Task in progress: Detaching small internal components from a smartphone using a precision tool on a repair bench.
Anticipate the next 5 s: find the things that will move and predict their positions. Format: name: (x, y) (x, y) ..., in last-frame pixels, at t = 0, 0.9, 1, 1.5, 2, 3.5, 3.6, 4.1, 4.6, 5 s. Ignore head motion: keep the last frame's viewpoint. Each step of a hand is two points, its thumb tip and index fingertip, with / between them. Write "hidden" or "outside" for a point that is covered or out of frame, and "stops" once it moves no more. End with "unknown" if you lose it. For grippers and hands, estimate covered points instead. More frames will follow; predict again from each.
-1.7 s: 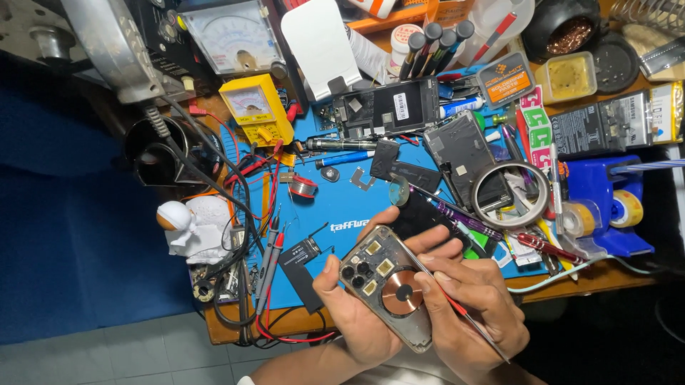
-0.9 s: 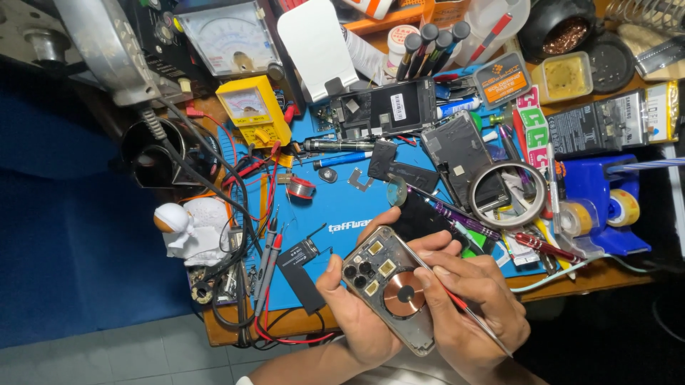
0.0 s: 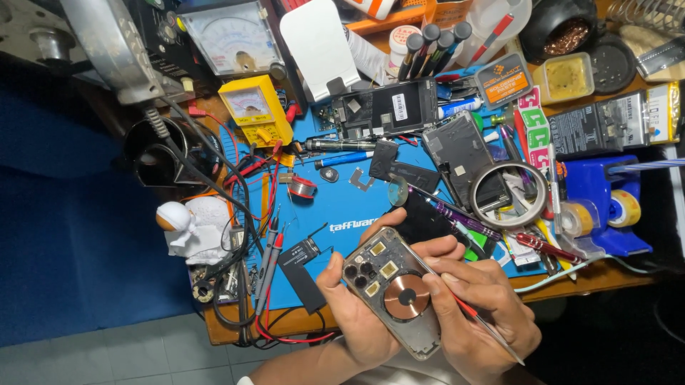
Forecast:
opened smartphone with copper charging coil: (396, 292) (389, 287) (394, 291) (384, 284) (383, 285) (384, 289) (390, 293) (378, 283) (385, 290) (381, 289)
thin metal precision tool with red grip: (471, 312) (469, 317) (469, 314) (463, 312) (465, 319) (455, 308) (453, 305) (466, 320) (457, 310) (463, 310)
left hand: (334, 255)/(401, 214) (327, 248)/(392, 208) (332, 252)/(400, 212) (320, 247)/(385, 205) (320, 249)/(384, 206) (322, 258)/(387, 213) (329, 262)/(393, 219) (314, 248)/(377, 204) (322, 258)/(389, 214) (319, 257)/(383, 211)
right hand: (428, 279)/(448, 290) (429, 280)/(448, 295) (427, 278)/(446, 292) (423, 277)/(439, 291) (422, 281)/(440, 295) (415, 274)/(433, 288) (413, 274)/(431, 282) (428, 284)/(442, 301) (414, 276)/(432, 286) (425, 279)/(441, 286)

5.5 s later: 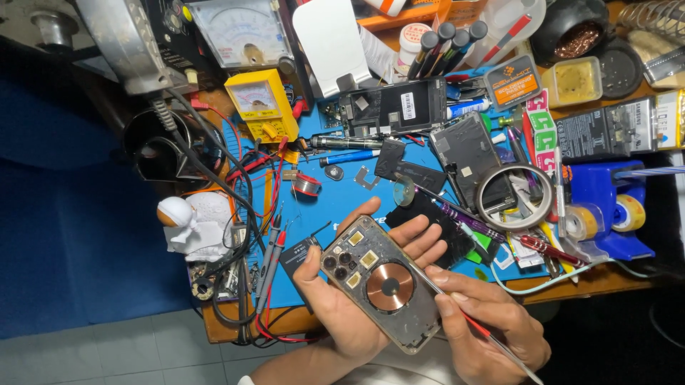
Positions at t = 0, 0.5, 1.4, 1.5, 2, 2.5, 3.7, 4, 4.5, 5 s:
left hand: (314, 246)/(378, 203) (314, 250)/(376, 205) (314, 249)/(377, 206) (314, 253)/(376, 208) (316, 254)/(379, 208) (320, 256)/(385, 211) (320, 253)/(388, 211) (315, 245)/(382, 207) (320, 245)/(392, 209) (318, 241)/(388, 203)
right hand: (436, 296)/(456, 303) (432, 294)/(454, 305) (426, 291)/(446, 309) (424, 291)/(445, 305) (426, 294)/(444, 304) (430, 296)/(452, 308) (422, 289)/(442, 298) (432, 295)/(451, 306) (420, 294)/(445, 302) (433, 293)/(456, 303)

